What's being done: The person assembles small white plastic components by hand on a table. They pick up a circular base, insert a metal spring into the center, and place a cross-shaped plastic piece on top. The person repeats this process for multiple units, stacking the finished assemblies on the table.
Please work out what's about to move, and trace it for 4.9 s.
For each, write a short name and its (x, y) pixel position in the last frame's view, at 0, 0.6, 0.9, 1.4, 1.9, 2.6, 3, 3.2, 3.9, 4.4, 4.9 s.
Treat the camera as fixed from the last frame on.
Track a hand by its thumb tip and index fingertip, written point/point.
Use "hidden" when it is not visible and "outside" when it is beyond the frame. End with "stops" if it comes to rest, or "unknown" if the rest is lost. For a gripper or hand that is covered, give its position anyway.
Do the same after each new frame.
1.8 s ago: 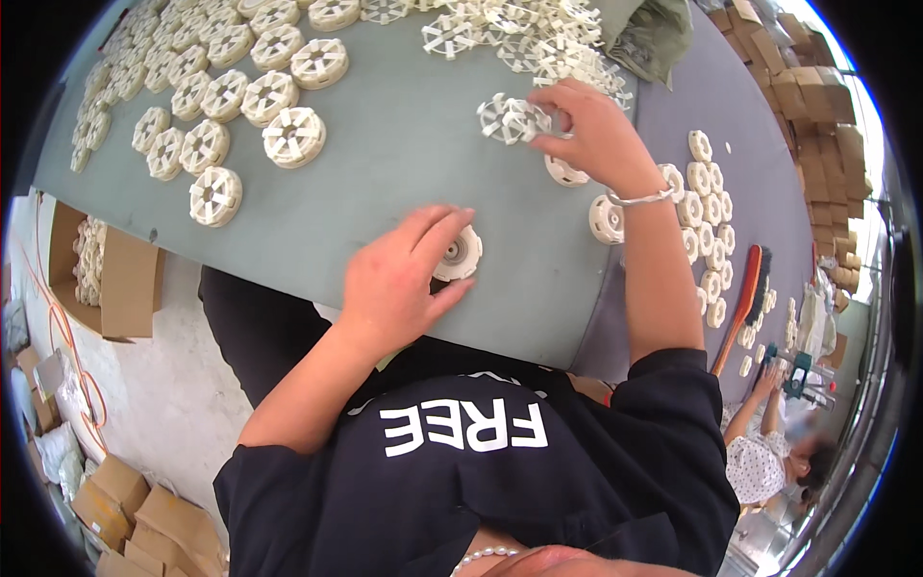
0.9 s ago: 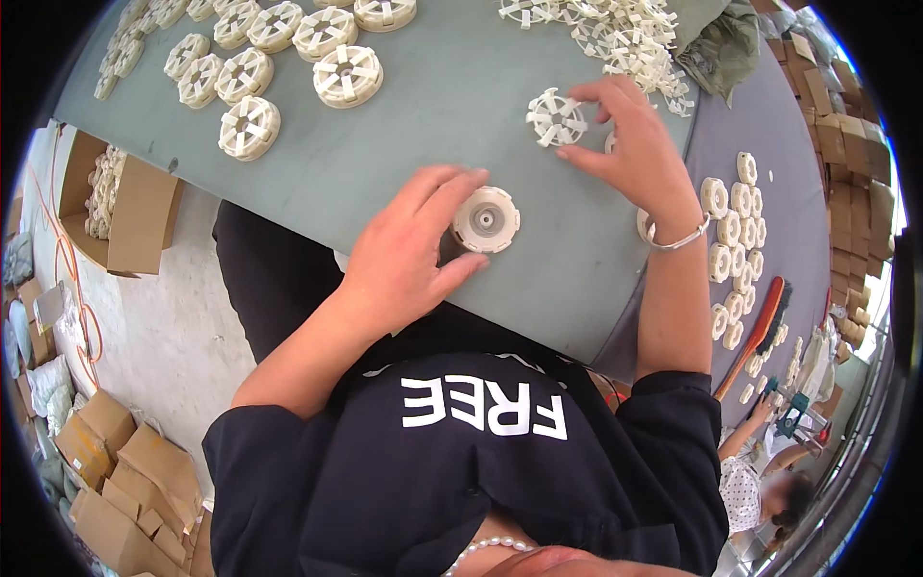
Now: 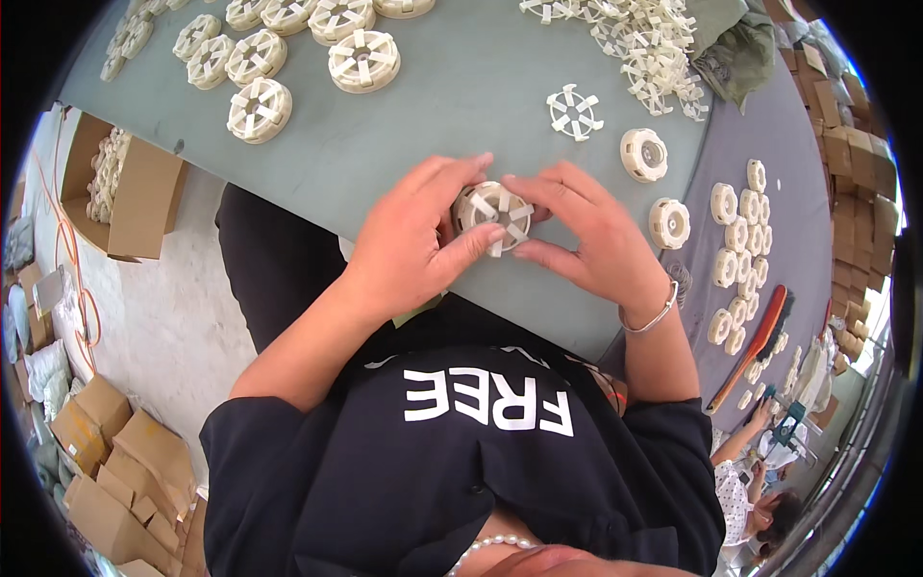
round white plastic base: (492, 218) (445, 157) (399, 105) stops
round white plastic base: (643, 154) (643, 154) (643, 154) (584, 169) (527, 211) (499, 217) (495, 227) (469, 153) (467, 121) stops
round white plastic base: (669, 222) (669, 222) (669, 222) (669, 222) (669, 222) (669, 222) (669, 222) (673, 220) (532, 228) stops
white spoked plastic piece: (495, 218) (448, 154) (400, 103) stops
white spoked plastic piece: (574, 111) (574, 111) (556, 177) (591, 244) (610, 251) (498, 214) (496, 226) (471, 150) (469, 118) stops
metal coil spring: (649, 153) (649, 153) (649, 153) (586, 168) (530, 212) hidden hidden hidden hidden hidden hidden
metal coil spring: hidden hidden hidden hidden hidden hidden hidden hidden (552, 249) (550, 247) (530, 334)
left hand: (484, 235)/(490, 160) (454, 212)/(452, 130) (494, 178)/(509, 122) (566, 197)/(598, 147) (515, 236)/(511, 168) (492, 228)/(518, 166) (497, 255)/(515, 174) (472, 209)/(485, 128) (544, 264)/(560, 208) (537, 251)/(548, 225) (528, 303)/(487, 359)
right hand: (523, 253)/(506, 187) (546, 202)/(549, 140) (543, 198)/(555, 168) (593, 247)/(598, 215) (598, 283)/(613, 211) (498, 262)/(509, 191) (495, 266)/(510, 198) (595, 256)/(620, 193) (551, 274)/(567, 233) (552, 272)/(572, 263) (549, 345)/(563, 329)

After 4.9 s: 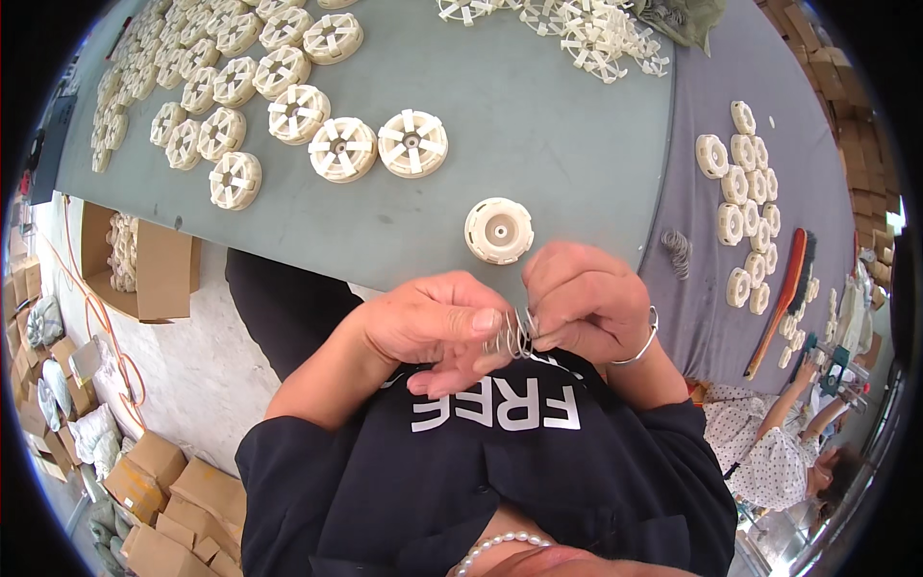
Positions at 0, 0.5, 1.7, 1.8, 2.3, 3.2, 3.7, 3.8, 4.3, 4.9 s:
round white plastic base: (499, 229) (499, 229) (499, 229) (499, 229) (499, 229) (499, 237) (500, 236) (502, 235) (482, 234) (479, 230)
white spoked plastic piece: hidden hidden hidden hidden hidden hidden (619, 6) (606, 53) (554, 259) (479, 230)
metal coil spring: (505, 335) hidden (466, 226) (467, 225) (482, 233) (501, 237) (502, 236) (502, 235) (485, 234) hidden
metal coil spring: (525, 332) (496, 313) (584, 125) (581, 122) (568, 129) (540, 144) stops
left hand: (493, 306)/(470, 364) (479, 370)/(463, 407) (463, 232)/(475, 222) (465, 232)/(476, 221) (483, 254)/(492, 217) (508, 273)/(509, 209) (509, 270)/(514, 209) (508, 270)/(514, 209) (486, 278)/(485, 190) (468, 249)/(469, 180)
right hand: (527, 343)/(539, 325) (532, 325)/(525, 317) (590, 137)/(586, 111) (586, 140)/(583, 114) (538, 208)/(516, 169) (577, 102)/(569, 77) (596, 27)/outside (604, 40)/outside (564, 295)/(549, 226) (492, 266)/(488, 205)

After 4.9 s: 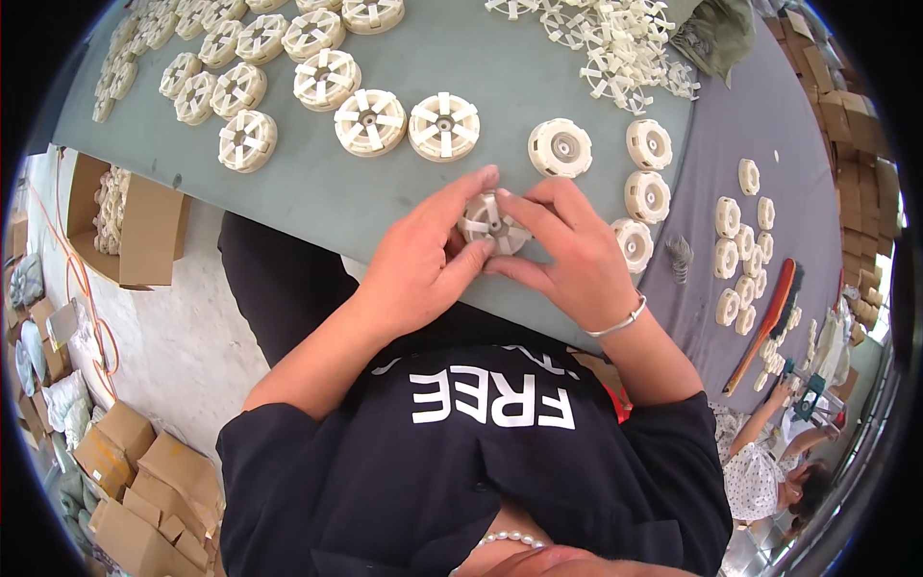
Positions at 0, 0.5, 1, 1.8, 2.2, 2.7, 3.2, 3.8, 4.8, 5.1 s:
round white plastic base: (493, 224) (491, 210) (310, 16) hidden hidden hidden hidden hidden hidden hidden
round white plastic base: (560, 149) (560, 149) (560, 149) (496, 211) (491, 219) (488, 219) outside stops
white spoked plastic piece: (493, 224) (491, 210) (310, 13) hidden hidden hidden hidden hidden hidden hidden
white spoked plastic piece: hidden hidden (605, 73) (614, 124) (519, 232) (485, 219) outside stops
bunch of metal springs: (679, 257) (679, 257) (679, 257) (679, 257) (679, 257) (679, 257) (680, 265) (555, 219) (578, 231) (583, 230)
metal coil spring: (564, 147) (564, 147) (564, 147) (496, 209) (494, 217) hidden hidden hidden hidden hidden
metal coil spring: hidden hidden hidden hidden hidden hidden hidden (673, 179) (672, 155) (672, 155)
left hand: (480, 242)/(488, 173) (476, 227)/(472, 170) (499, 134)/(470, 45) (486, 246)/(501, 174) (492, 273)/(488, 174) (481, 240)/(484, 166) (513, 180)/(508, 114) (550, 216)/(566, 199) (571, 252)/(586, 213) (576, 234)/(578, 216)
right hand: (501, 261)/(507, 200) (498, 244)/(493, 183) (595, 88)/(591, 54) (612, 158)/(620, 105) (532, 254)/(518, 201) (502, 242)/(496, 189) (663, 283)/(683, 259) (659, 191)/(671, 168) (589, 241)/(586, 218) (591, 255)/(609, 227)

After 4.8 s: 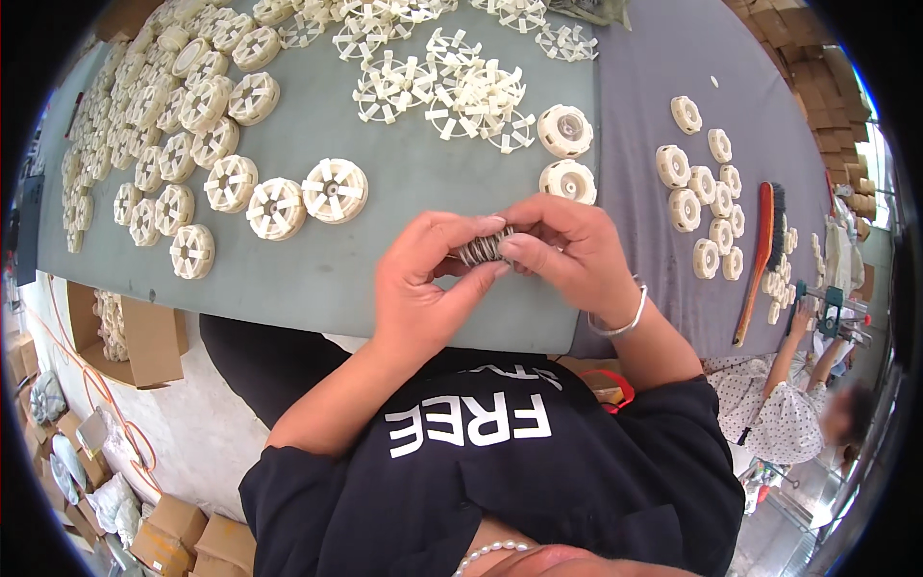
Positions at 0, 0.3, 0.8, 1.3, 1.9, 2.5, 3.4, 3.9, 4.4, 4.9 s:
round white plastic base: hidden hidden hidden hidden hidden hidden hidden (628, 218) (528, 206) (528, 206)
round white plastic base: hidden hidden hidden hidden hidden hidden hidden (659, 209) (576, 241) (575, 239)
round white plastic base: hidden hidden hidden hidden hidden hidden hidden (654, 265) (562, 298) (559, 302)
bunch of metal springs: (486, 247) (487, 245) (474, 244) (482, 249) (479, 260) (487, 244) (577, 311) (451, 293) (477, 296) (472, 299)
left hand: (495, 266)/(496, 223) (489, 248)/(494, 227) (452, 198)/(479, 235) (451, 194)/(492, 214) (473, 220)/(495, 225) (478, 230)/(497, 212) (594, 338)/(599, 267) (472, 299)/(474, 244) (477, 303)/(489, 277) (489, 313)/(492, 274)
right hand: (507, 250)/(499, 228) (510, 264)/(516, 232) (500, 268)/(501, 258) (505, 238)/(504, 206) (520, 281)/(514, 272) (555, 210)/(559, 182) (665, 110)/(686, 93) (634, 192)/(648, 146) (558, 269)/(586, 216) (532, 300)/(542, 273)

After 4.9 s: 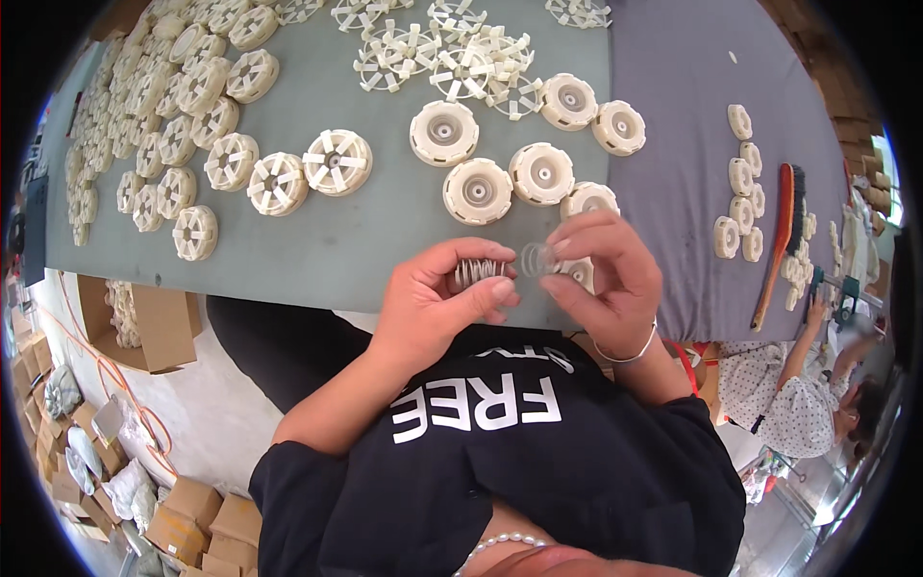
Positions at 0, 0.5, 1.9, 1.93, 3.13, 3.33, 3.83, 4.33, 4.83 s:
round white plastic base: (573, 274) (573, 274) (573, 274) (573, 274) (573, 274) (573, 274) (573, 274) (576, 274) (523, 271)
round white plastic base: (725, 237) (725, 237) (725, 237) (725, 237) (725, 237) (725, 237) (725, 237) (725, 237) (670, 227)
round white plastic base: (740, 213) (740, 213) (740, 213) (740, 213) (740, 213) (740, 213) (740, 213) (740, 213) (686, 182)
bunch of metal springs: (480, 271) (478, 267) (466, 227) (472, 232) (504, 267) (515, 276) (533, 276) (570, 282) hidden
metal coil spring: (535, 260) (623, 124) stops
metal coil spring: hidden hidden hidden hidden hidden hidden (609, 204) (582, 212) (582, 212)
left hand: (499, 286)/(503, 245) (491, 281)/(501, 248) (452, 215)/(479, 229) (454, 217)/(480, 230) (507, 286)/(505, 236) (513, 296)/(511, 259) (526, 293)/(532, 256) (567, 305)/(580, 278) (518, 302)/(544, 264)
right hand: (544, 272)/(554, 243) (632, 134)/(635, 121) (543, 262)/(531, 247) (551, 247)/(541, 228) (530, 272)/(524, 246) (536, 284)/(541, 258) (610, 221)/(617, 208) (653, 216)/(666, 199) (652, 233)/(674, 197)

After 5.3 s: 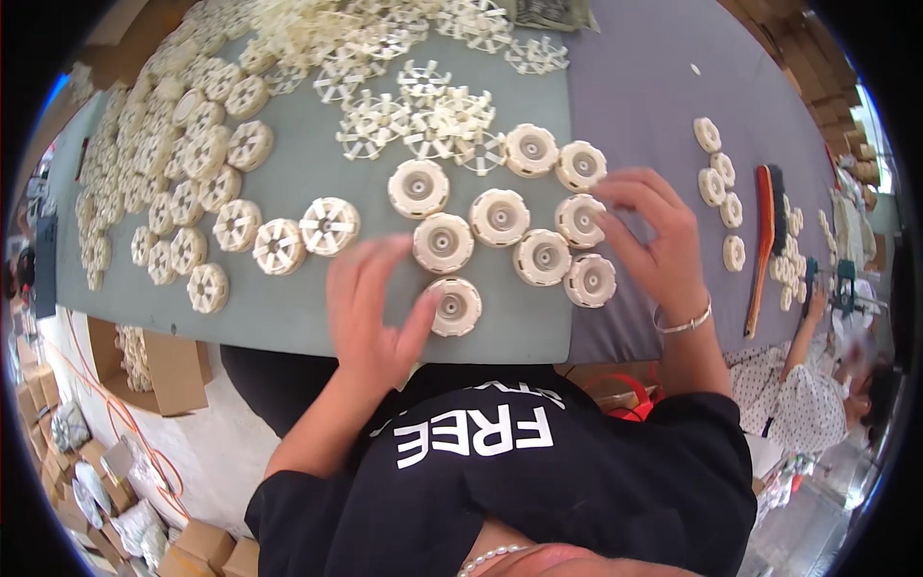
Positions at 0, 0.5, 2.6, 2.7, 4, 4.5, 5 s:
round white plastic base: (443, 242) (443, 242) (443, 242) (443, 242) (389, 319) (392, 322) (238, 220)
white spoked plastic piece: hidden hidden (442, 124) (438, 120) (427, 278) (401, 318) (241, 213)
left hand: (439, 303)/(411, 245) (485, 299)/(416, 226) (403, 268)/(343, 218) (434, 268)/(383, 215) (416, 350)/(376, 288) (403, 338)/(377, 290) (333, 254)/(270, 220)
right hand: (592, 228)/(591, 186) (453, 103)/(458, 70) (449, 145)/(435, 123) (438, 139)/(427, 121) (446, 310)/(423, 251) (421, 340)/(393, 295) (470, 336)/(449, 280)

